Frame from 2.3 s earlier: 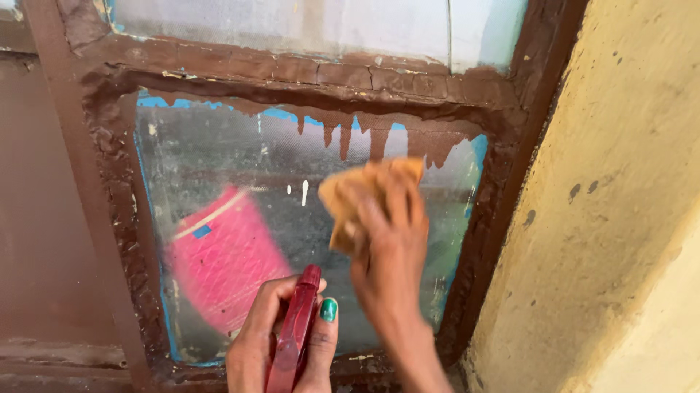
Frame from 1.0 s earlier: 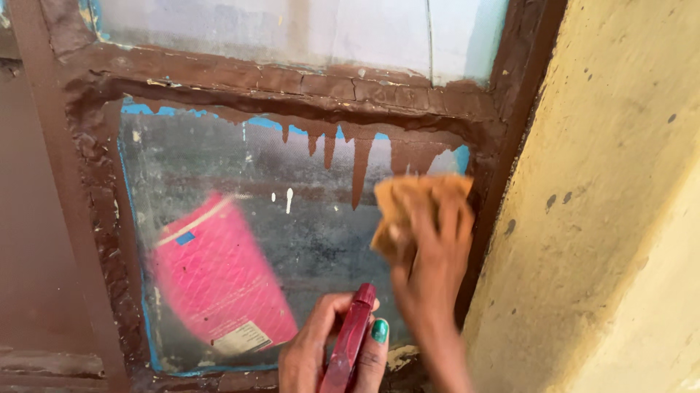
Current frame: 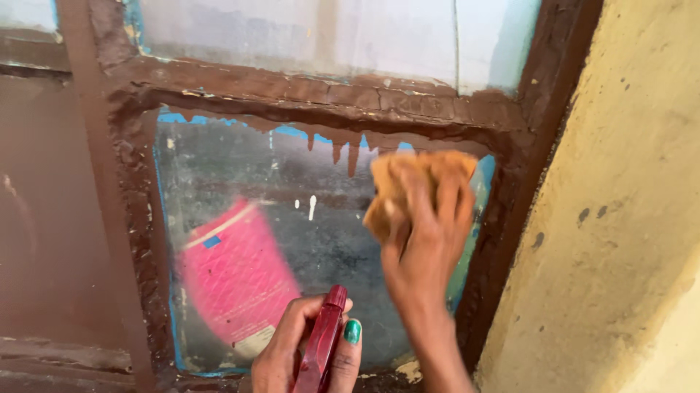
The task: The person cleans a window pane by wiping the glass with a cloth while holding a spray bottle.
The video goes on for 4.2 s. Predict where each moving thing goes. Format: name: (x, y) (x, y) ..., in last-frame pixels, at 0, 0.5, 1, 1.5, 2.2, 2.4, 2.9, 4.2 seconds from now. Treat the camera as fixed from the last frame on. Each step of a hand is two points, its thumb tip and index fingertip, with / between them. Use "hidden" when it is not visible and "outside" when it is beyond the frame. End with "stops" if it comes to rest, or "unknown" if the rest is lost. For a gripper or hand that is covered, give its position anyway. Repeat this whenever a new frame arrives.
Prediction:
orange cleaning cloth: (413, 189) (357, 188) (301, 180) (251, 185) (199, 210) (167, 152) (135, 152) (242, 226)
spray bottle with dark red trigger head: (322, 342) (279, 347) (206, 364) (150, 374) (78, 390) outside outside (137, 372)
left hand: (355, 322)/(339, 303) (315, 327)/(299, 303) (244, 335)/(232, 316) (195, 345)/(181, 315) (131, 352)/(116, 330) (122, 353)/(109, 338) (100, 357)/(88, 331) (186, 331)/(176, 310)
right hand: (394, 214)/(398, 174) (347, 214)/(337, 174) (292, 210)/(276, 169) (242, 213)/(224, 169) (174, 239)/(158, 187) (160, 198)/(126, 139) (123, 195)/(90, 138) (216, 253)/(226, 217)

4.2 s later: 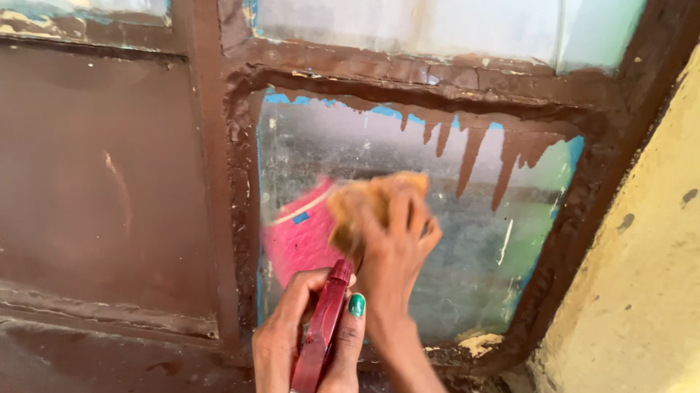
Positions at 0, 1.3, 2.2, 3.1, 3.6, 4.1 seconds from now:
orange cleaning cloth: (372, 207) (454, 256) (505, 236) (488, 222) (445, 221) (408, 210)
spray bottle with dark red trigger head: (323, 325) (399, 321) (443, 316) (434, 319) (403, 323) (335, 317)
left hand: (360, 295)/(344, 277) (430, 304)/(417, 280) (478, 300)/(461, 286) (465, 297)/(448, 284) (436, 299)/(416, 280) (367, 289)/(354, 276)
right hand: (347, 231)/(358, 199) (434, 272)/(432, 238) (491, 239)/(495, 217) (474, 240)/(473, 209) (433, 231)/(430, 208) (400, 233)/(388, 205)

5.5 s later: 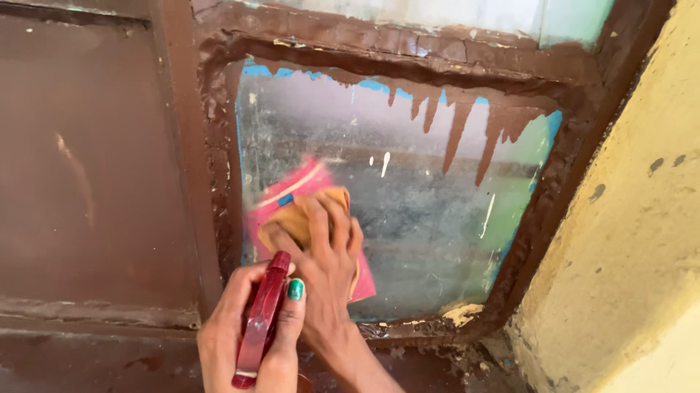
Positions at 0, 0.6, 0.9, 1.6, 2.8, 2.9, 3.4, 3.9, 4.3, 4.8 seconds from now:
orange cleaning cloth: (303, 221) (322, 187) (336, 233) (415, 186) (482, 227) (476, 241) (489, 245) (491, 258) (491, 233) (465, 219)
spray bottle with dark red trigger head: (261, 320) (262, 313) (288, 309) (356, 303) (438, 304) (447, 297) (467, 301) (457, 309) (435, 312) (411, 319)
left hand: (300, 284)/(280, 266) (296, 291)/(284, 275) (324, 279)/(309, 264) (389, 283)/(373, 262) (469, 284)/(455, 272) (477, 280)/(463, 265) (497, 285)/(483, 278) (484, 294)/(469, 283) (462, 292)/(449, 283) (436, 298)/(424, 282)
right hand: (272, 251)/(270, 225) (306, 215)/(299, 197) (312, 261)/(308, 237) (407, 217)/(400, 187) (466, 241)/(469, 217) (452, 256)/(459, 234) (467, 257)/(473, 239) (466, 266)/(477, 244) (476, 241)/(480, 223) (453, 229)/(456, 210)

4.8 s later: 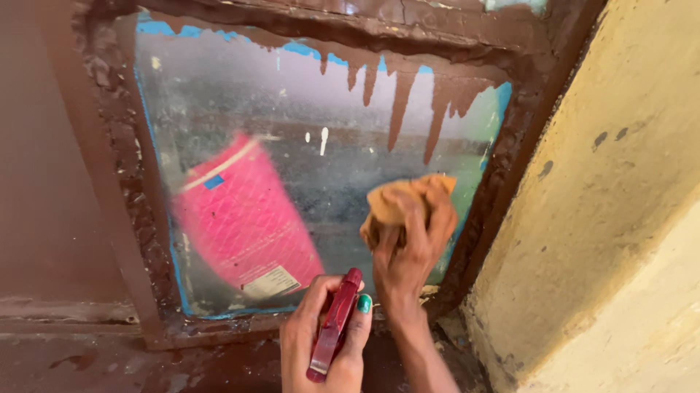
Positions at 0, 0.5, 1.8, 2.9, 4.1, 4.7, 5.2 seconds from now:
orange cleaning cloth: (405, 206) (377, 196) (243, 258) (228, 278) (144, 238) (169, 223) (235, 197)
spray bottle with dark red trigger head: (335, 324) (283, 337) (106, 360) outside outside outside outside
left hand: (364, 299)/(352, 280) (320, 307)/(306, 292) (156, 322)/(152, 305) outside outside outside/(25, 390) (51, 382)/(44, 367)
right hand: (393, 217)/(394, 196) (374, 214)/(377, 187) (213, 278)/(220, 255) (209, 309)/(188, 260) (140, 288)/(93, 244) (144, 277)/(129, 242) (214, 244)/(198, 218)

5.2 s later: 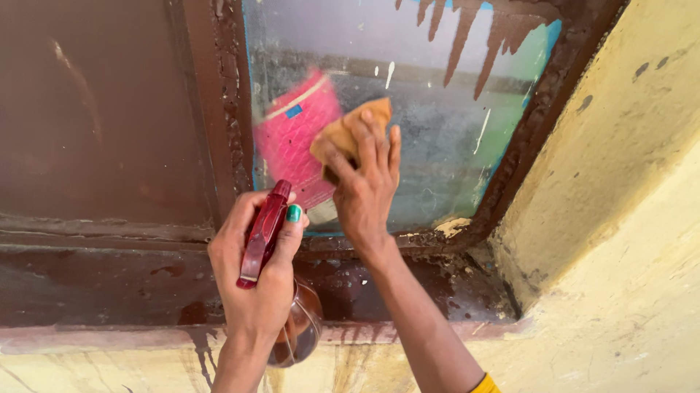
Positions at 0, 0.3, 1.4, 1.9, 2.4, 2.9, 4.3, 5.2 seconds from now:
orange cleaning cloth: (350, 134) (350, 189) (320, 195) (368, 162) (406, 164) (453, 162) (511, 176) (483, 109)
spray bottle with dark red trigger head: (266, 240) (271, 230) (272, 231) (271, 237) (310, 256) (395, 260) (460, 255) (367, 184)
left hand: (300, 212)/(291, 206) (303, 204)/(296, 199) (301, 205)/(289, 200) (302, 212)/(296, 201) (338, 228)/(331, 225) (420, 238)/(413, 235) (487, 235)/(476, 229) (402, 176)/(389, 165)
right hand: (331, 169)/(326, 147) (337, 211)/(324, 196) (291, 236)/(289, 209) (344, 188)/(344, 166) (384, 179)/(393, 164) (452, 186)/(443, 165) (489, 196)/(497, 176) (486, 140)/(487, 101)

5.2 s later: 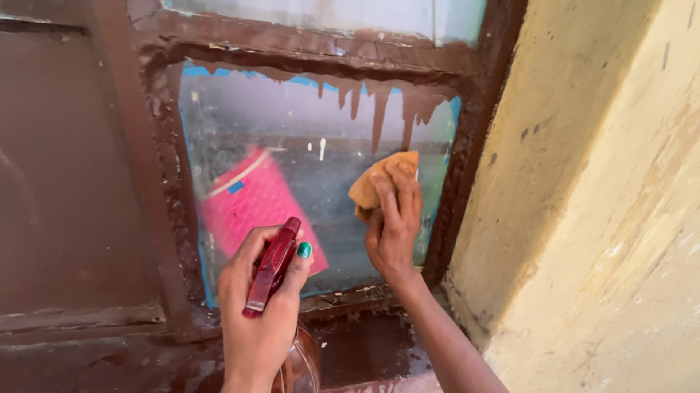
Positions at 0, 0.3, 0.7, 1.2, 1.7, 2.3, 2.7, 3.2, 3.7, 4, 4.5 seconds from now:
orange cleaning cloth: (382, 181) (371, 175) (367, 210) (387, 245) (412, 199) (429, 170) (420, 201) (416, 189) (418, 183) (444, 140) (442, 145)
spray bottle with dark red trigger head: (273, 270) (224, 305) (218, 324) (292, 289) (343, 285) (379, 267) (376, 271) (352, 276) (376, 268) (389, 267) (411, 258)
left hand: (304, 257)/(293, 249) (263, 279)/(254, 270) (257, 300)/(251, 292) (325, 267)/(315, 258) (368, 269)/(356, 264) (401, 246)/(388, 235) (399, 251)/(383, 240) (376, 258)/(362, 244) (399, 246)/(388, 237) (414, 244)/(401, 239) (434, 238)/(425, 230)
right hand: (390, 205)/(382, 175) (368, 209)/(361, 176) (375, 244)/(355, 208) (395, 281)/(379, 247) (424, 231)/(407, 199) (424, 185)/(418, 174) (415, 212)/(405, 200) (410, 211)/(406, 178) (412, 203)/(400, 181) (432, 167)/(428, 136) (420, 155)/(410, 153)

